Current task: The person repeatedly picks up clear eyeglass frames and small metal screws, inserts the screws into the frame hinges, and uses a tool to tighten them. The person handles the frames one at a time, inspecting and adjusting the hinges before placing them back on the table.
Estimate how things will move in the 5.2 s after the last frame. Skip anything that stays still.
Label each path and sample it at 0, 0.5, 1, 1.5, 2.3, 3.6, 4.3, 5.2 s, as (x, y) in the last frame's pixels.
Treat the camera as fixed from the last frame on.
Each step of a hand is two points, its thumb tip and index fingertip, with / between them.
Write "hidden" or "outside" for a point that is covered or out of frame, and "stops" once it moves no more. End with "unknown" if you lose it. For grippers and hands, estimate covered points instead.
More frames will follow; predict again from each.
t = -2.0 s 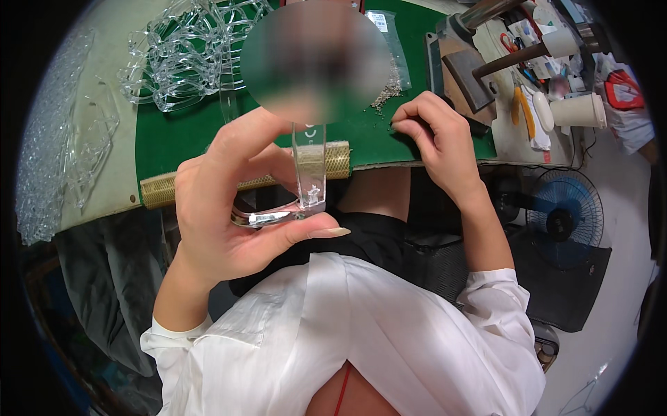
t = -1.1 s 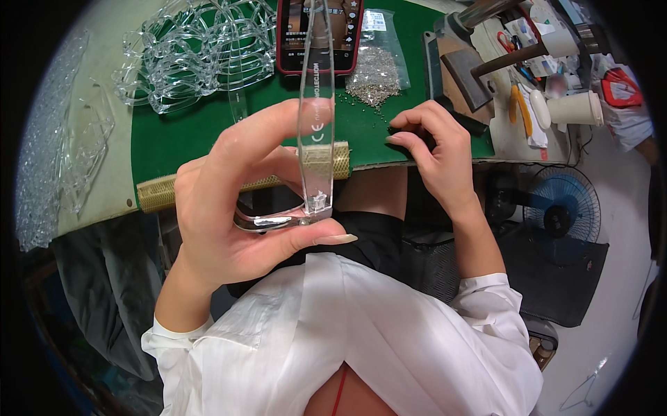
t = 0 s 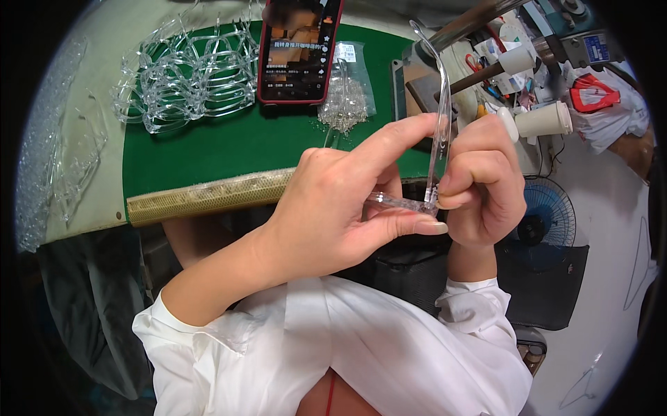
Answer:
clear eyeglass frame: (412, 192) (418, 200) (418, 202) (416, 200) (467, 122) (492, 71) (129, 228) (180, 207)
left hand: (421, 226)/(425, 118) (425, 226)/(433, 123) (423, 225)/(432, 122) (426, 232)/(423, 124) (473, 138)/(474, 91) (477, 87)/(479, 71) (57, 205)/(67, 146) (174, 238)/(179, 100)
right hand: (429, 198)/(444, 172) (432, 208)/(448, 178) (436, 196)/(446, 177) (439, 203)/(448, 182) (501, 134)/(486, 107) unknown

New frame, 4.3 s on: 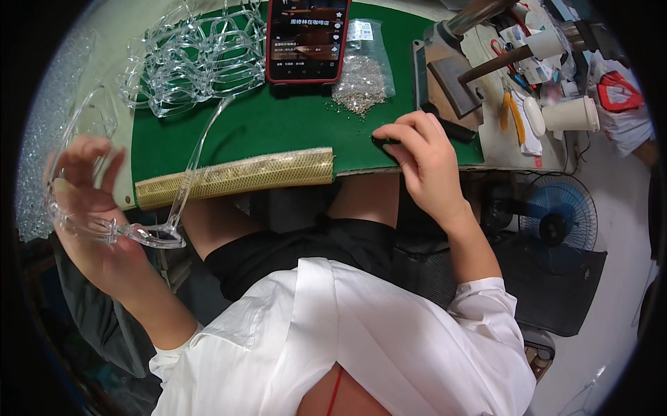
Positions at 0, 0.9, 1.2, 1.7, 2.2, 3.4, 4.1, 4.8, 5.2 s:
clear eyeglass frame: (130, 213) (170, 195) (185, 198) (189, 202) (224, 209) (429, 191) (426, 185) (430, 186) (432, 185)
left hand: (59, 195)/(69, 137) (144, 230)/(176, 83) (161, 230)/(177, 81) (178, 240)/(192, 75) (215, 264)/(198, 70) (447, 218)/(440, 107) (450, 219)/(442, 109) (456, 221)/(446, 109) (469, 226)/(443, 106)
right hand: (393, 146)/(384, 135) (388, 137)/(384, 133) (388, 138)/(385, 134) (381, 139)/(380, 130) (385, 141)/(393, 137) (442, 185)/(461, 154) (446, 179)/(458, 149) (445, 180)/(462, 146) (449, 180)/(469, 155)

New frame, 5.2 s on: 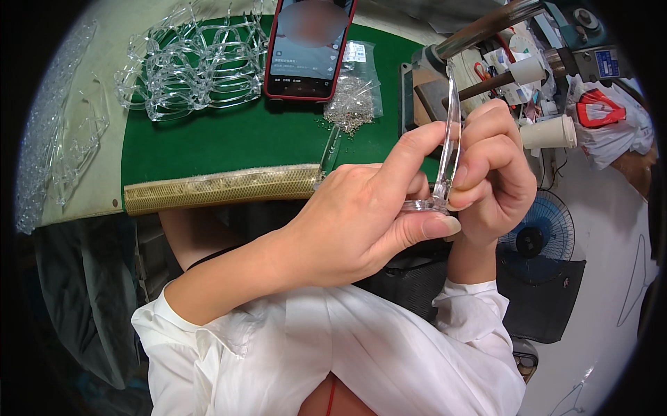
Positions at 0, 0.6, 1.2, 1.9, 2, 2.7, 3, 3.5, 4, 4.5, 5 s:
clear eyeglass frame: (427, 198) (439, 161) (511, 101) (516, 84) (523, 89) (66, 247) (91, 166) (91, 130) stops
clear eyeglass frame: hidden hidden hidden hidden hidden hidden hidden hidden outside (122, 57) (241, 177)
left hand: (455, 235)/(431, 128) (461, 200)/(434, 84) (480, 117)/(463, 109) (500, 99)/(483, 100) (505, 102)/(490, 103) (54, 268)/(66, 257) (71, 187)/(88, 175) (108, 144)/(133, 141) outside unknown
right hand: (437, 195)/(454, 172) (453, 181)/(443, 145) (517, 98)/(509, 91) unknown

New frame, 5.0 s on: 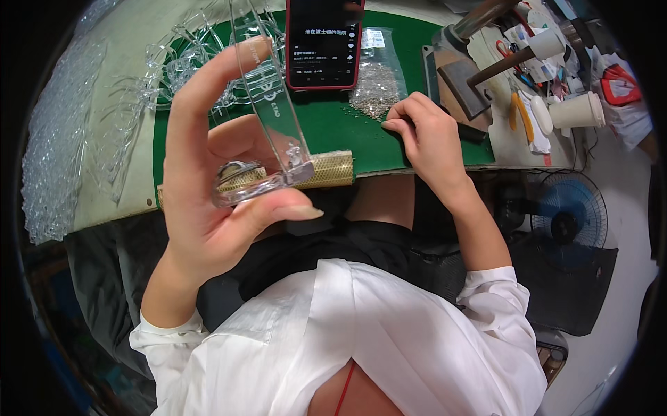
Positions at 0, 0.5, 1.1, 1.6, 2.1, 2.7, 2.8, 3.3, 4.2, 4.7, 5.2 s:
clear eyeglass frame: (266, 166) (400, 188) (438, 182) (439, 182) (441, 176) (440, 173) (425, 169) (336, 136) (430, 179) (438, 175) (491, 100)
left hand: (323, 222)/(235, 44) (415, 231)/(410, 84) (437, 215)/(446, 106) (444, 215)/(449, 101) (450, 214)/(452, 100) (452, 214)/(450, 87) (445, 215)/(433, 71) (377, 184)/(312, 18) (437, 220)/(445, 103) (446, 213)/(449, 98) (494, 119)/(492, 49)
right hand: (391, 121)/(397, 119) (447, 135)/(449, 133) (462, 193)/(472, 157) (459, 182)/(475, 159) (462, 173)/(476, 154) (478, 158)/(484, 137) (482, 130)/(478, 118) (390, 136)/(395, 132) (458, 194)/(467, 154) (462, 173)/(484, 129) (523, 109)/(504, 79)

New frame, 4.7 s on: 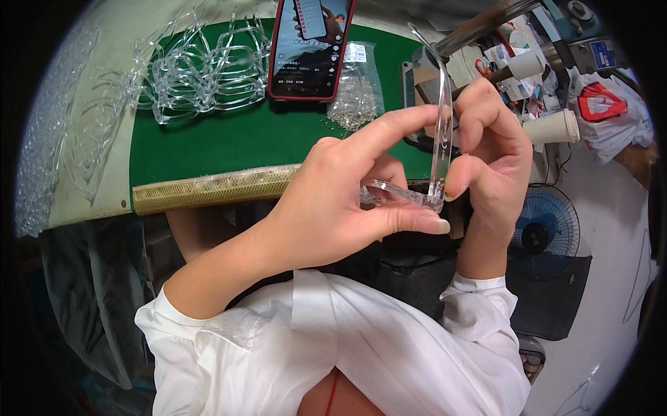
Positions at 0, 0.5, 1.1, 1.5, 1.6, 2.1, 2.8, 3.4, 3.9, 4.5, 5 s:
clear eyeglass frame: (412, 187) (467, 117) (516, 69) (513, 67) (513, 66) (403, 103) (141, 205) (211, 196) (223, 209) (234, 213) (392, 194)
left hand: (419, 224)/(427, 114) (469, 135)/(472, 68) (496, 92)/(497, 88) (499, 89)/(499, 85) (502, 89)/(502, 86) (354, 170)/(417, 76) (68, 190)/(98, 140) (272, 215)/(196, 80) (276, 233)/(203, 98) (286, 244)/(215, 102) (412, 232)/(395, 108)
right hand: (436, 185)/(459, 144) (498, 126)/(481, 97) (533, 78)/(524, 78) unknown

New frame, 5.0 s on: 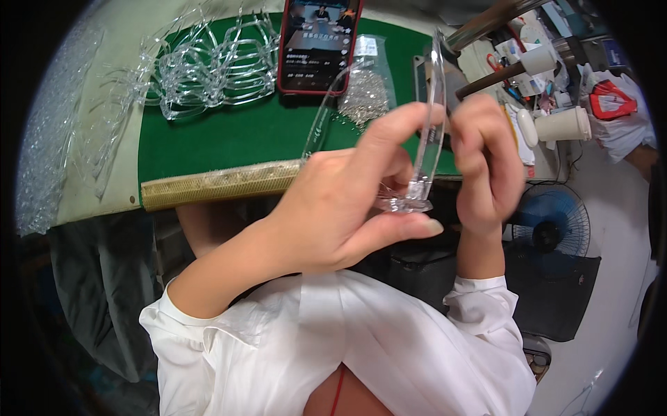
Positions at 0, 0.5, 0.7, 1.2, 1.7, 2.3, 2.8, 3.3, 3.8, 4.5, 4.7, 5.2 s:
clear eyeglass frame: (406, 192) (437, 189) (436, 188) (436, 188) (438, 189) (445, 182) (475, 116) (526, 79) (520, 73) (521, 85) (519, 117) (451, 134)
left hand: (426, 232)/(409, 103) (448, 214)/(445, 114) (447, 214)/(444, 115) (450, 212)/(445, 114) (446, 208)/(448, 114) (467, 211)/(450, 113) (483, 144)/(477, 91) (512, 99)/(495, 92) (514, 91)/(494, 90) (512, 103)/(497, 97) (489, 120)/(482, 109) (389, 126)/(390, 125)
right hand: (446, 156)/(449, 151) (448, 180)/(465, 158) (448, 184)/(463, 159) (451, 177)/(463, 159) (451, 176)/(464, 156) (453, 176)/(468, 155) (493, 127)/(482, 104) (539, 79)/(540, 78) unknown

